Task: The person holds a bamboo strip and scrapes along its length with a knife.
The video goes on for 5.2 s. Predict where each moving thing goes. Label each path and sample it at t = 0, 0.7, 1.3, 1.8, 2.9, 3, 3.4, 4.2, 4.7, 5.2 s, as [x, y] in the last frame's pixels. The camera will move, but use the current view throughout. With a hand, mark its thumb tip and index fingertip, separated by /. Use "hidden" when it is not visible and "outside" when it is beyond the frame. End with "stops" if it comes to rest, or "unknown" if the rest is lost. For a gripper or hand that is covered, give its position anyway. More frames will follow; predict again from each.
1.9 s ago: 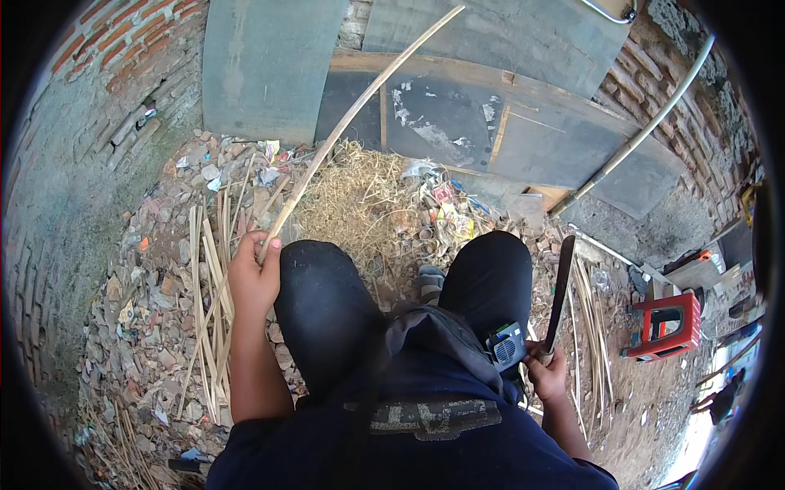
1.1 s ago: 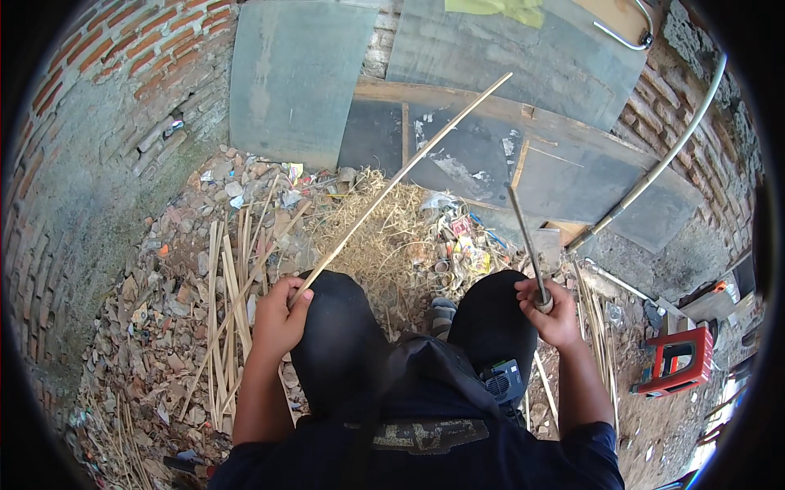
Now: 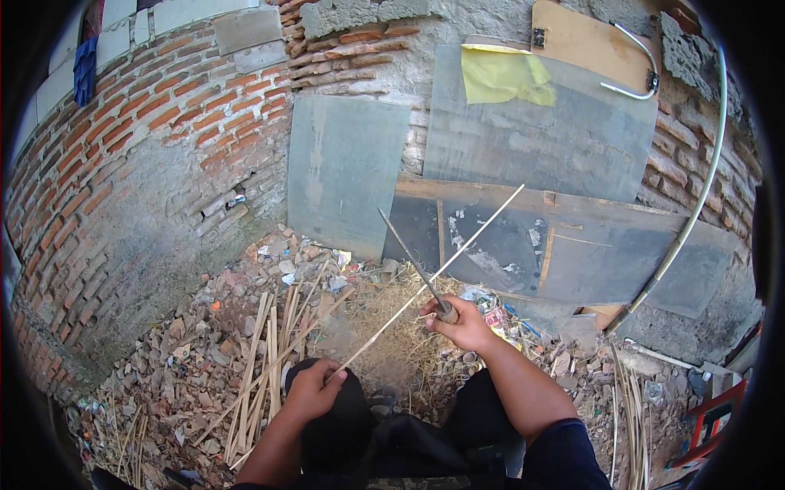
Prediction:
long thin bamboo strip: [432, 279] [460, 283] [437, 293] [394, 299] [398, 315] [397, 319] [393, 312] [390, 310] stops
long knife with wooden handle: [415, 262] [439, 249] [438, 240] [380, 318] [380, 326] [388, 321] [379, 326] [375, 332] [402, 289] [390, 301]
left hand: [343, 375]/[337, 371] [366, 378]/[360, 368] [307, 413]/[295, 418] [303, 424]/[292, 432] stops
right hand: [429, 323]/[427, 310] [438, 321]/[434, 306] [438, 311]/[435, 297] [438, 333]/[435, 320] [437, 340]/[433, 330] [439, 338]/[438, 329] [433, 339]/[431, 331] [432, 338]/[432, 329] [449, 313]/[450, 305] [439, 326]/[441, 319]

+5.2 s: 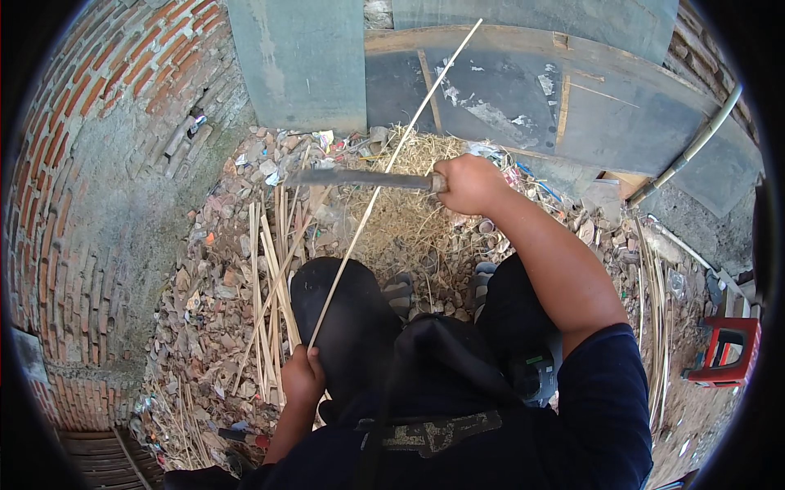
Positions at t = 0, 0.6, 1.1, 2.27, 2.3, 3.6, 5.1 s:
long knife with wooden handle: [378, 179] [421, 121] [379, 206] [410, 144] [409, 146] [390, 182] [394, 141]
right hand: [446, 200]/[446, 190] [469, 159]/[473, 149] [452, 201]/[450, 189] [462, 180]/[462, 174] [464, 176]/[465, 171] [464, 194]/[469, 181] [458, 180]/[463, 164]

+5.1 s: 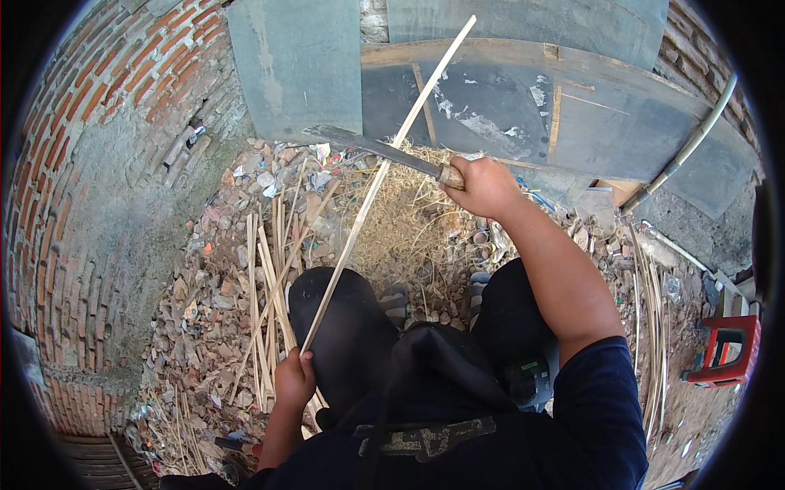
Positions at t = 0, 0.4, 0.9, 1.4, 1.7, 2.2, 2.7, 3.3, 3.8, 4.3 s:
long thin bamboo strip: [378, 181] [394, 195] [399, 207] [403, 202] [387, 193] [391, 193] [391, 194] [390, 189] [393, 200] [389, 201]
long knife with wooden handle: [391, 153] [374, 217] [381, 207] [379, 203] [400, 159] [383, 190] [368, 225] [367, 235] [364, 239] [381, 215]
right hand: [453, 191]/[458, 176] [443, 215]/[446, 201] [452, 205]/[452, 194] [452, 208]/[452, 197] [457, 190]/[461, 179] [453, 205]/[446, 184] [438, 222]/[430, 198] [426, 237]/[424, 215] [425, 233]/[425, 215] [436, 220]/[437, 203]

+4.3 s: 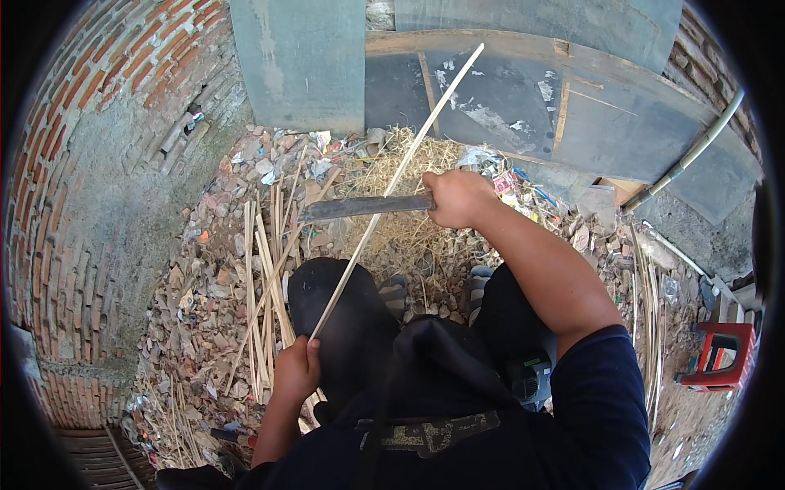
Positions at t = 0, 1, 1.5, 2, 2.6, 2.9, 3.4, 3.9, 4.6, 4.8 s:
long thin bamboo strip: [389, 191] [393, 187] [396, 182] [409, 169] [398, 154] [389, 179] [396, 175] stops
long knife with wooden handle: [380, 205] [389, 181] [396, 172] [460, 106] [445, 122] [415, 168] [396, 196] [393, 207] [388, 212] [384, 220]
left hand: [316, 339]/[308, 354] [314, 340]/[308, 355] [314, 338]/[308, 352] [309, 337]/[303, 353] [305, 336]/[303, 355] [299, 346]/[305, 366] [315, 353]/[303, 364] stops
right hand: [437, 211]/[438, 194] [448, 197]/[448, 181] [456, 193]/[454, 182] [491, 161]/[496, 147] [491, 167]/[494, 144] [476, 187]/[473, 164] [459, 205]/[455, 184] [457, 212]/[450, 191] [448, 217]/[446, 200] [443, 224]/[441, 207]

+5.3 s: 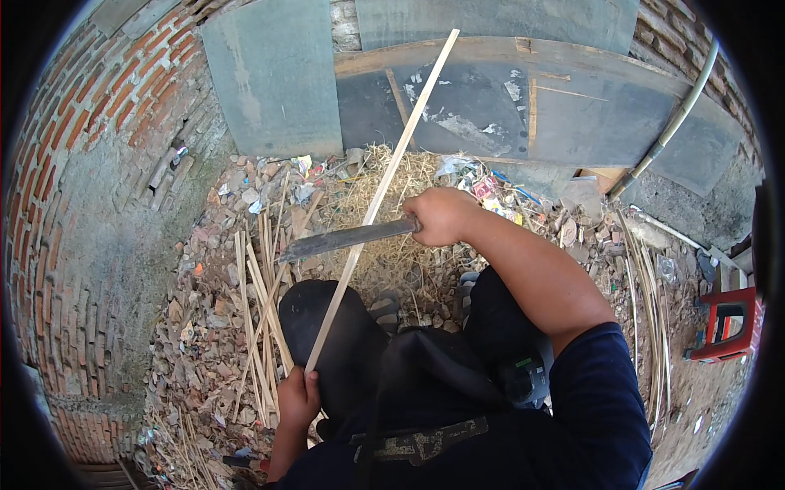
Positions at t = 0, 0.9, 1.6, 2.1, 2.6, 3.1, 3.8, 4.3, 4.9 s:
long knife with wooden handle: [363, 234] [354, 243] [368, 191] [379, 169] [371, 191] [360, 236] [365, 213] [380, 183] [353, 243]
right hand: [423, 235]/[420, 221] [412, 243]/[409, 233] [424, 216]/[422, 206] [427, 206]/[428, 195] [428, 213]/[426, 205] [423, 233]/[419, 220] [423, 221]/[422, 211] [436, 203]/[435, 195] [413, 242]/[410, 232]

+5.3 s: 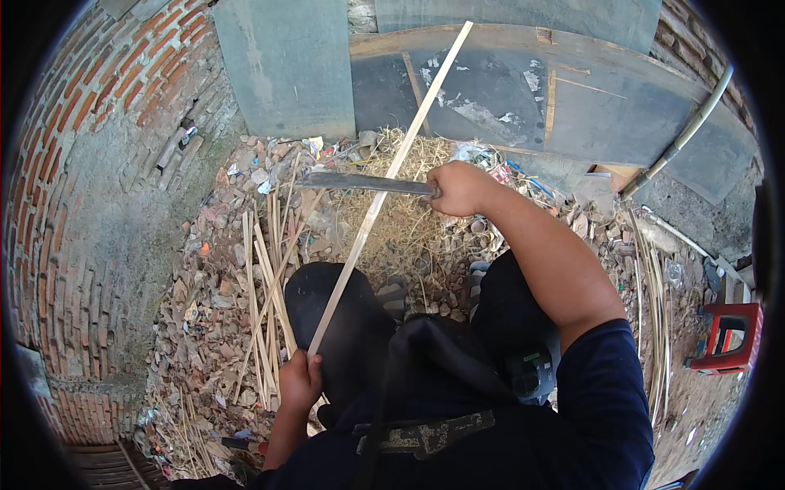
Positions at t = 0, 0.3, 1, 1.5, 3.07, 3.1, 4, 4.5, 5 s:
long knife with wooden handle: [381, 184] [372, 200] [376, 187] [388, 159] [376, 194] [370, 192] [359, 225] [375, 183] [381, 186]
right hand: [439, 202]/[437, 194] [428, 216]/[429, 205] [433, 206]/[431, 197] [442, 192]/[443, 181] [434, 215]/[433, 205] [429, 214]/[428, 204] [424, 225]/[421, 214] [431, 208]/[431, 201] [437, 209]/[435, 203]

